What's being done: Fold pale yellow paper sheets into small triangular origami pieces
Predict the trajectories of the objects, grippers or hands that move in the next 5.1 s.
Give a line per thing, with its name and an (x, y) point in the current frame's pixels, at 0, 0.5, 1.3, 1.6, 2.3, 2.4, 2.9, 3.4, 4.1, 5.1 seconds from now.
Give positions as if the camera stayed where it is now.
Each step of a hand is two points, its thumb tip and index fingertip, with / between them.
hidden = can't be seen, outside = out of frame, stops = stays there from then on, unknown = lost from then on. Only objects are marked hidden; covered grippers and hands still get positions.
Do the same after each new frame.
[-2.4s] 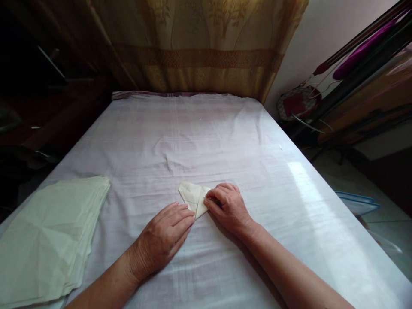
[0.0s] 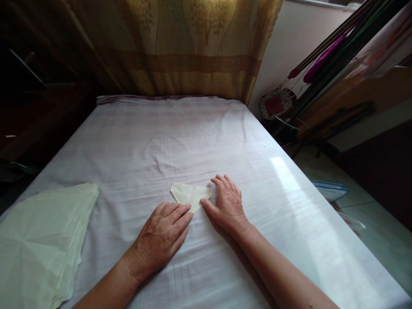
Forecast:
left hand: (188, 226)/(196, 215) (188, 227)/(197, 216) (184, 229)/(192, 220) (181, 230)/(189, 222) (188, 221)/(189, 212) (188, 219)/(190, 212) (185, 214)/(189, 208) (177, 214)/(185, 206) (183, 216)/(195, 210) (188, 229)/(196, 222)
right hand: (204, 199)/(211, 180) (212, 194)/(214, 179) (202, 203)/(208, 182) unknown

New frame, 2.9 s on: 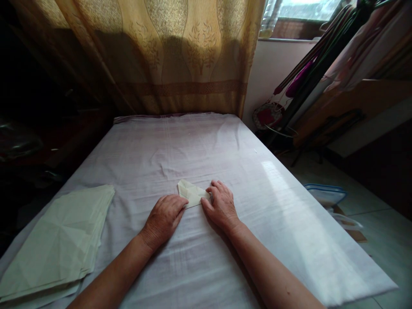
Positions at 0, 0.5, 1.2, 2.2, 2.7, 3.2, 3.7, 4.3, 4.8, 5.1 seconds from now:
left hand: (184, 208)/(188, 204) (178, 209)/(184, 203) (183, 211)/(193, 206) (187, 221)/(194, 216) stops
right hand: (204, 199)/(205, 192) (201, 204)/(200, 198) (205, 208)/(199, 209) (204, 208)/(202, 210) (200, 202)/(206, 205) (200, 202)/(206, 204) (200, 202)/(205, 203) (200, 200)/(204, 202) (200, 200)/(203, 197) (199, 204)/(203, 203)

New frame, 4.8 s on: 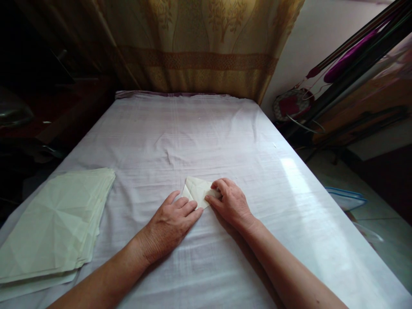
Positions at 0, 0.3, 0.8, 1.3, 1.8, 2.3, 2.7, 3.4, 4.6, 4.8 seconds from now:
folded pale yellow paper: (197, 191) (198, 191) (201, 192) (201, 193) (200, 199) (203, 204) (203, 201) stops
left hand: (195, 218)/(203, 213) (196, 218)/(203, 213) (195, 218)/(201, 215) (186, 212)/(194, 212) (189, 212)/(185, 220) (198, 227)/(203, 220) (199, 213)/(199, 216) (201, 217)/(201, 214) (200, 220)/(205, 214) (200, 220)/(205, 214)
right hand: (208, 195)/(211, 192) (207, 199)/(211, 198) (222, 194)/(220, 196) (225, 192)/(221, 192) (211, 210)/(208, 212) (209, 226)/(206, 215) (210, 222)/(209, 221) (210, 218)/(209, 220) (210, 218)/(209, 220) (209, 219)/(207, 214)

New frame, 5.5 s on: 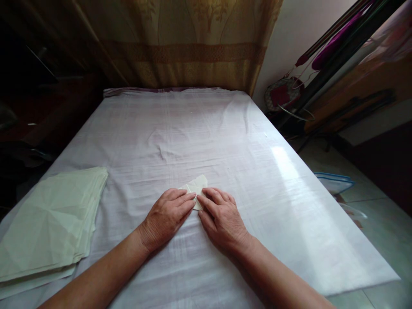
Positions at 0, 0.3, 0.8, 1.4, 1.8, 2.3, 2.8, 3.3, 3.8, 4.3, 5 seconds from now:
left hand: (192, 209)/(198, 204) (192, 208)/(197, 205) (192, 207)/(196, 203) (192, 207)/(195, 206) (192, 207)/(196, 206) (192, 217)/(199, 208) (188, 220)/(196, 209) (167, 215)/(172, 205) (197, 215)/(201, 199) (194, 217)/(197, 198) (196, 215)/(201, 202)
right hand: (203, 209)/(196, 197) (210, 214)/(202, 210) (209, 218)/(197, 207) (207, 217)/(196, 208) (206, 217)/(197, 206) (205, 217)/(197, 206) (204, 217)/(197, 206) (204, 217)/(197, 206) (204, 217)/(197, 205) (204, 217)/(197, 205) (206, 220)/(199, 208)

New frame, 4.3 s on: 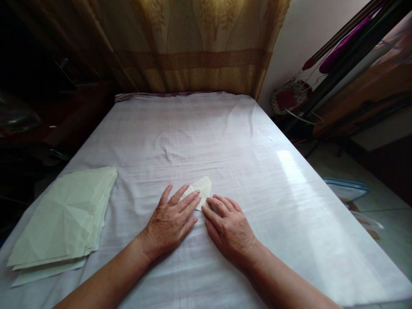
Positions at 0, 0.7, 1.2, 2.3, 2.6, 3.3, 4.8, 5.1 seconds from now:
folded pale yellow paper: (200, 191) (200, 192) (200, 190) (196, 184) (195, 182) (198, 181) (184, 196) (182, 196)
left hand: (197, 217)/(201, 199) (199, 216)/(204, 203) (199, 216)/(204, 202) (184, 187)/(189, 188) (193, 201)/(195, 194) (189, 192)/(192, 188) (178, 210)/(186, 203) (172, 211)/(180, 205)
right hand: (207, 218)/(200, 206) (209, 221)/(202, 209) (208, 221)/(201, 206) (208, 183)/(204, 173) (206, 184)/(204, 175) (211, 187)/(208, 187) (195, 203)/(190, 201) (196, 201)/(192, 203)

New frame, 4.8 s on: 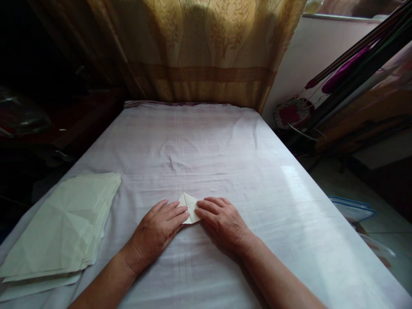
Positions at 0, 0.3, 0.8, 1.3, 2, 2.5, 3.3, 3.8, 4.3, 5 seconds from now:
left hand: (183, 223)/(191, 216) (176, 223)/(184, 218) (177, 217)/(178, 223) (171, 218)/(177, 224) (180, 221)/(189, 215) (183, 218)/(188, 217) (177, 212)/(178, 203) (175, 212)/(178, 201) (181, 220)/(190, 217) (167, 225)/(178, 223)
right hand: (200, 216)/(195, 214) (201, 215)/(196, 216) (200, 213)/(199, 218) (200, 215)/(199, 219) (200, 215)/(199, 220) (202, 211)/(199, 211) (204, 205)/(207, 211) (205, 205)/(205, 201) (194, 211)/(201, 208) (208, 205)/(206, 207)

